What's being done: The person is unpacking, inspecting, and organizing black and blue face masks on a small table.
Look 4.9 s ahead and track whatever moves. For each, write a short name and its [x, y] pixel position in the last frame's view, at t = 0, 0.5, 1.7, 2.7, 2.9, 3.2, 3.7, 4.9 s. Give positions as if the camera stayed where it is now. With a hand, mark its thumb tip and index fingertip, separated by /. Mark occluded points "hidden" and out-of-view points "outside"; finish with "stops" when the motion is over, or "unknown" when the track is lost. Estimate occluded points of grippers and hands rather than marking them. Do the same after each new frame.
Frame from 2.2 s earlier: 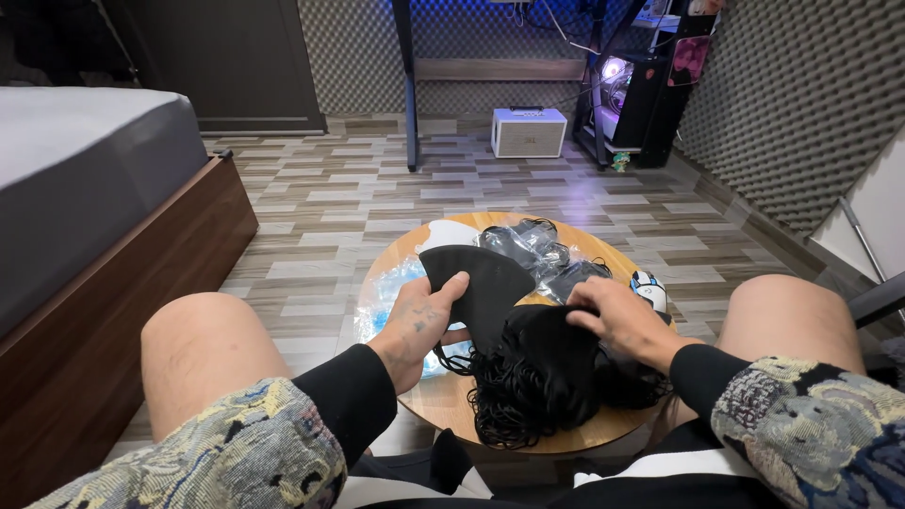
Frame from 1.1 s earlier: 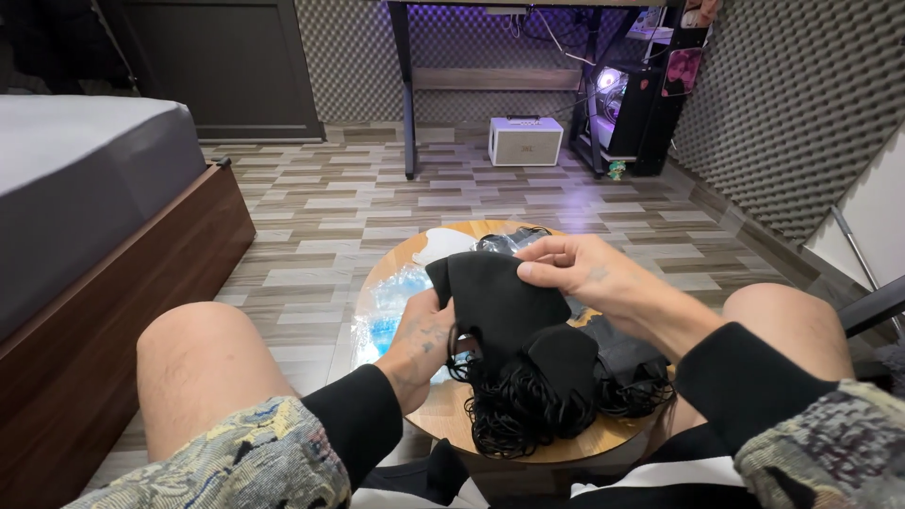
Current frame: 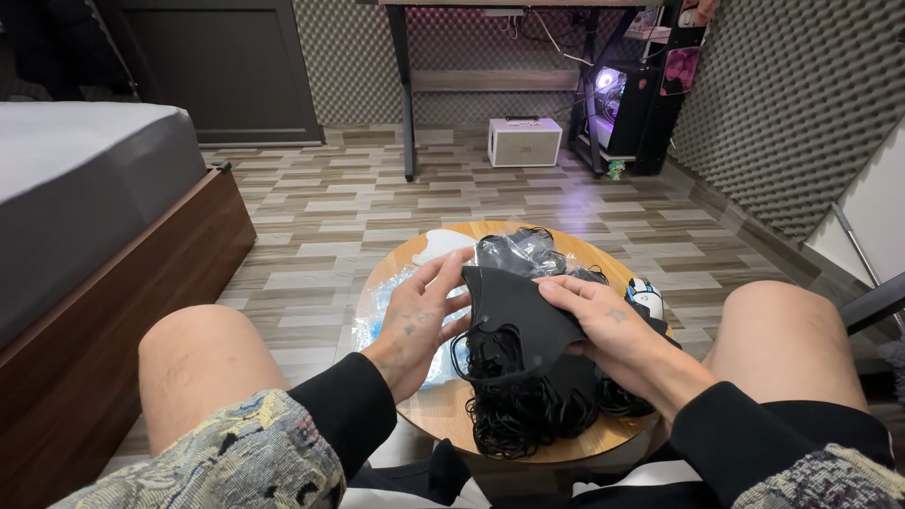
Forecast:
stack of black face masks: [515, 317] [508, 307] [491, 273] [492, 283] [492, 282] [489, 286] [476, 285] [508, 298]
black face mask: [515, 317] [508, 307] [491, 273] [492, 283] [492, 282] [489, 286] [476, 285] hidden
black face mask: [560, 356] [560, 356] [560, 356] [564, 347] [565, 342] [570, 336] [594, 294] [531, 286]
left hand: [461, 249]/[480, 253] [473, 236]/[489, 265] [483, 247]/[484, 266] [483, 254]/[483, 274] [483, 254]/[482, 274] [482, 257]/[482, 277] [470, 256]/[472, 280] [499, 251]/[518, 287]
right hand: [542, 285]/[528, 288] [531, 276]/[515, 282] [559, 352]/[558, 323] [574, 324]/[576, 323] [576, 318]/[575, 318] [583, 307]/[580, 307] [602, 266]/[599, 263] [518, 264]/[527, 261]

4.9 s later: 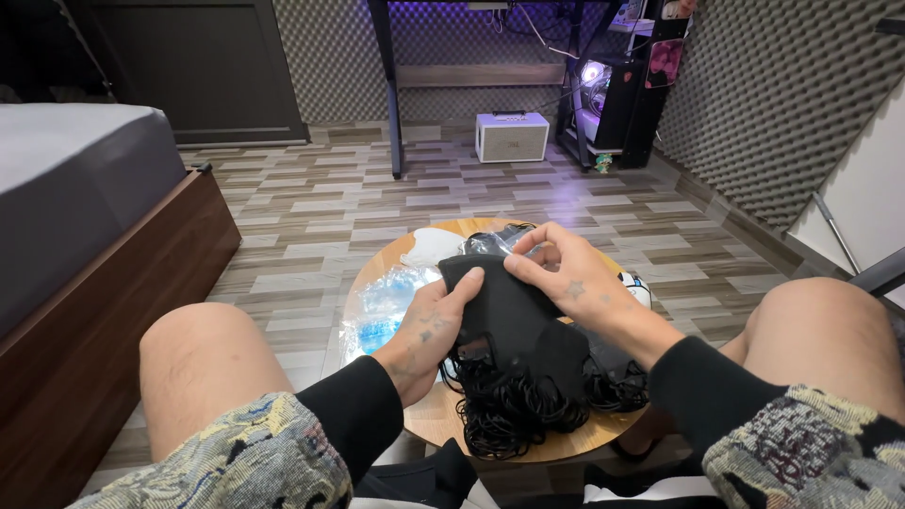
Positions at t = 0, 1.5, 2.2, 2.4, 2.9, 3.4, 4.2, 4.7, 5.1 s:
stack of black face masks: [495, 298] [487, 283] [486, 287] [485, 285] [475, 284] [457, 269] [512, 299] stops
black face mask: [503, 301] [487, 283] [486, 287] [485, 285] [475, 284] hidden hidden hidden hidden
black face mask: [560, 355] [560, 355] [560, 355] [547, 350] [564, 310] [537, 314] [526, 297] [522, 301] [521, 309]
left hand: [484, 251]/[504, 287] [486, 277]/[482, 291] [482, 280]/[481, 288] [480, 280]/[478, 288] [472, 278]/[469, 289] [491, 277]/[489, 293] [492, 244]/[517, 287] [492, 249]/[502, 274] [476, 243]/[488, 243]
right hand: [505, 263]/[514, 259] [548, 291]/[545, 287] [554, 357]/[562, 323] [559, 334]/[569, 323] [579, 286]/[575, 280] [533, 288]/[529, 289] [523, 268]/[531, 260] [541, 265]/[527, 274] [538, 271]/[518, 276]

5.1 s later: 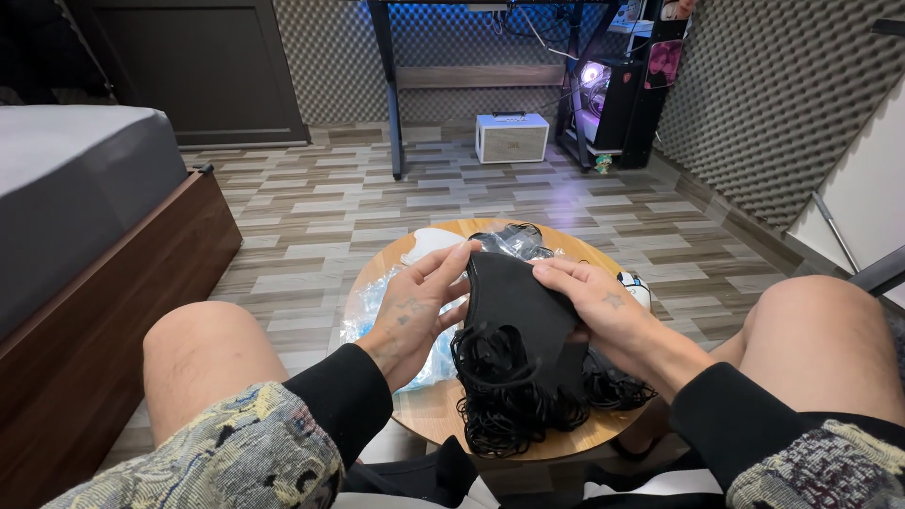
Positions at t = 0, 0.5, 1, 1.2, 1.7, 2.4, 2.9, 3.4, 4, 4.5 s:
stack of black face masks: [515, 304] [513, 307] [487, 299] [486, 300] [487, 300] [478, 290] [463, 289] [480, 293] [504, 303] [513, 305]
black face mask: [515, 304] [513, 307] [486, 299] [485, 300] [485, 299] [477, 289] [463, 289] hidden hidden hidden
black face mask: hidden hidden [541, 357] [541, 357] [550, 350] [561, 309] [584, 303] [504, 300] [504, 303] [513, 305]
left hand: [474, 243]/[486, 243] [515, 279]/[516, 306] [484, 276]/[485, 297] [481, 278]/[483, 296] [482, 278]/[485, 296] [472, 269]/[475, 291] [456, 268]/[460, 291] [506, 280]/[509, 310] [499, 271]/[508, 300] [473, 247]/[484, 252]
right hand: [536, 271]/[516, 276] [523, 269]/[511, 267] [542, 352]/[538, 325] [540, 364]/[537, 329] [543, 331]/[550, 317] [565, 265]/[557, 266] [571, 263]/[563, 256] [501, 263]/[508, 250] [519, 262]/[517, 270] [535, 273]/[521, 286]

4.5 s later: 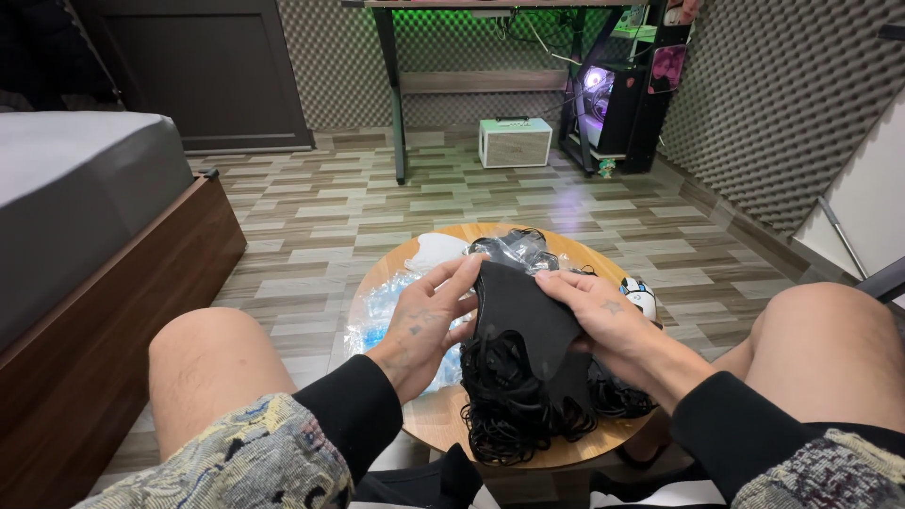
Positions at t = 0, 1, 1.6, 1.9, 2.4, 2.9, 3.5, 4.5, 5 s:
stack of black face masks: [520, 311] [495, 303] [491, 304] [488, 300] [474, 292] [450, 282] [503, 302] [518, 307] [505, 304]
black face mask: [520, 311] [495, 303] [491, 304] [488, 300] [474, 292] hidden hidden hidden hidden
black face mask: hidden [551, 365] [551, 365] [550, 356] [576, 323] [513, 313] [510, 305] [518, 307] [505, 305]
left hand: [481, 253]/[491, 259] [491, 285]/[492, 303] [483, 285]/[486, 304] [481, 280]/[484, 301] [468, 273]/[471, 293] [480, 280]/[485, 302] [484, 239]/[510, 292] [479, 248]/[490, 250] [502, 287]/[502, 303]
right hand: [542, 279]/[527, 292] [558, 345]/[555, 327] [558, 362]/[561, 337] [565, 332]/[564, 331] [587, 294]/[577, 285] [525, 283]/[518, 281] [522, 275]/[528, 271] [538, 275]/[523, 293] [554, 270]/[539, 286]

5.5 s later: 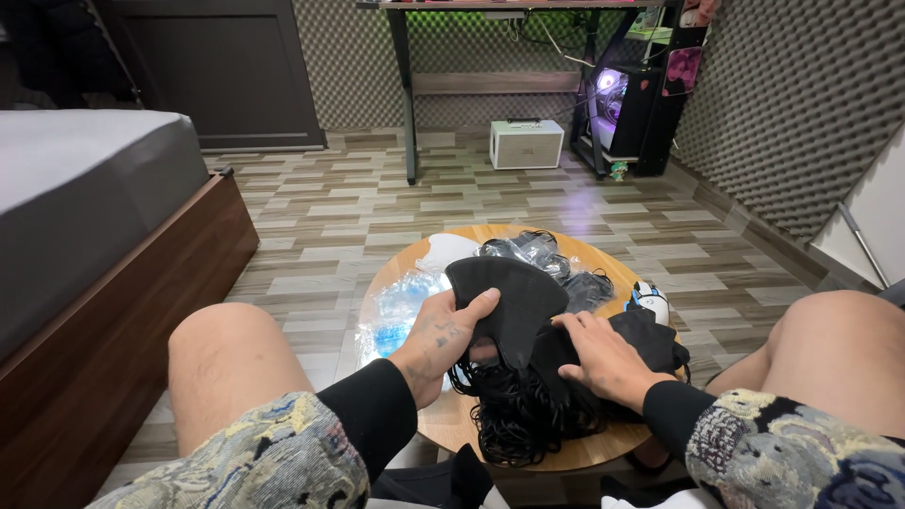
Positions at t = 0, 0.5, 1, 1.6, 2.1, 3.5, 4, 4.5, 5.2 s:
stack of black face masks: [509, 298] [504, 295] [487, 289] [506, 295] [522, 300] [528, 308] [533, 305] [509, 298] [505, 296]
black face mask: [509, 298] [504, 295] [487, 289] hidden hidden hidden hidden hidden hidden
black face mask: [557, 361] [566, 346] [626, 309] [545, 311] [541, 300] [544, 309] [548, 310] [516, 304] [497, 297]
left hand: [506, 285]/[504, 295] [501, 280]/[497, 293] [484, 275]/[481, 287] [517, 288]/[516, 302] [518, 271]/[521, 287] [481, 244]/[507, 249] [509, 246]/[530, 264] [514, 291]/[508, 307] [507, 291]/[503, 304]
right hand: [562, 372]/[556, 328] [564, 320]/[566, 309] [616, 273]/[615, 268] [529, 272]/[534, 263] [531, 262]/[539, 253] [559, 276]/[544, 294] [560, 271]/[545, 286] [563, 297]/[555, 302] [560, 356]/[567, 334]

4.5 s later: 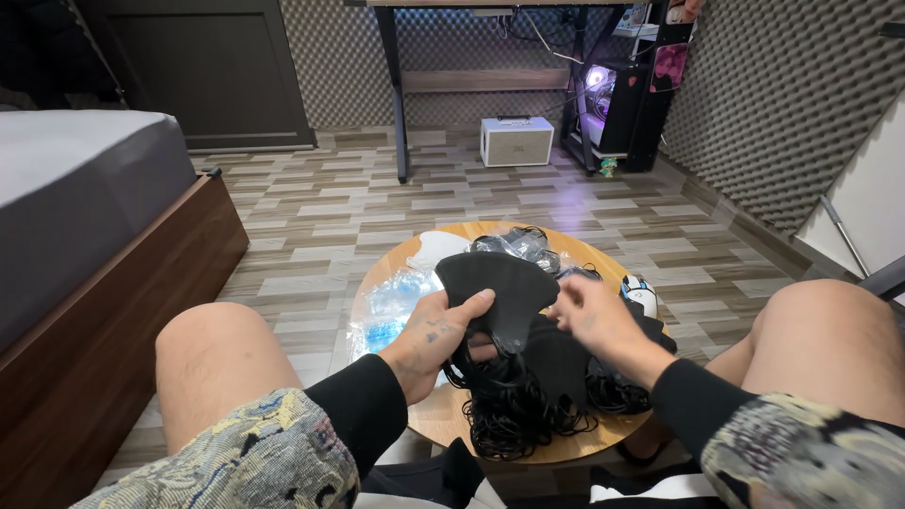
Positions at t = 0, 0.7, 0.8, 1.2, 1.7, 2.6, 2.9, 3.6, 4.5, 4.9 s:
stack of black face masks: [501, 293] [497, 291] [495, 291] [496, 289] [490, 286] [464, 272] [499, 288] [517, 292] [520, 298] [506, 293]
black face mask: [557, 358] [557, 358] [557, 358] [552, 337] [572, 298] [560, 314] [521, 296] [529, 276] [523, 284] [508, 288]
left hand: [505, 285]/[500, 302] [498, 285]/[495, 299] [499, 286]/[495, 299] [496, 286]/[492, 299] [492, 281]/[489, 297] [496, 282]/[494, 302] [517, 278]/[517, 298] [520, 259]/[520, 286] [508, 257]/[512, 273] [503, 282]/[499, 292]
right hand: [555, 292]/[547, 297] [553, 351]/[560, 329] [554, 345]/[561, 329] [559, 316]/[556, 317] [575, 278]/[564, 274] [529, 270]/[529, 263] [512, 259]/[523, 253] [531, 246]/[524, 258] [537, 253]/[526, 273] [563, 276]/[547, 284]

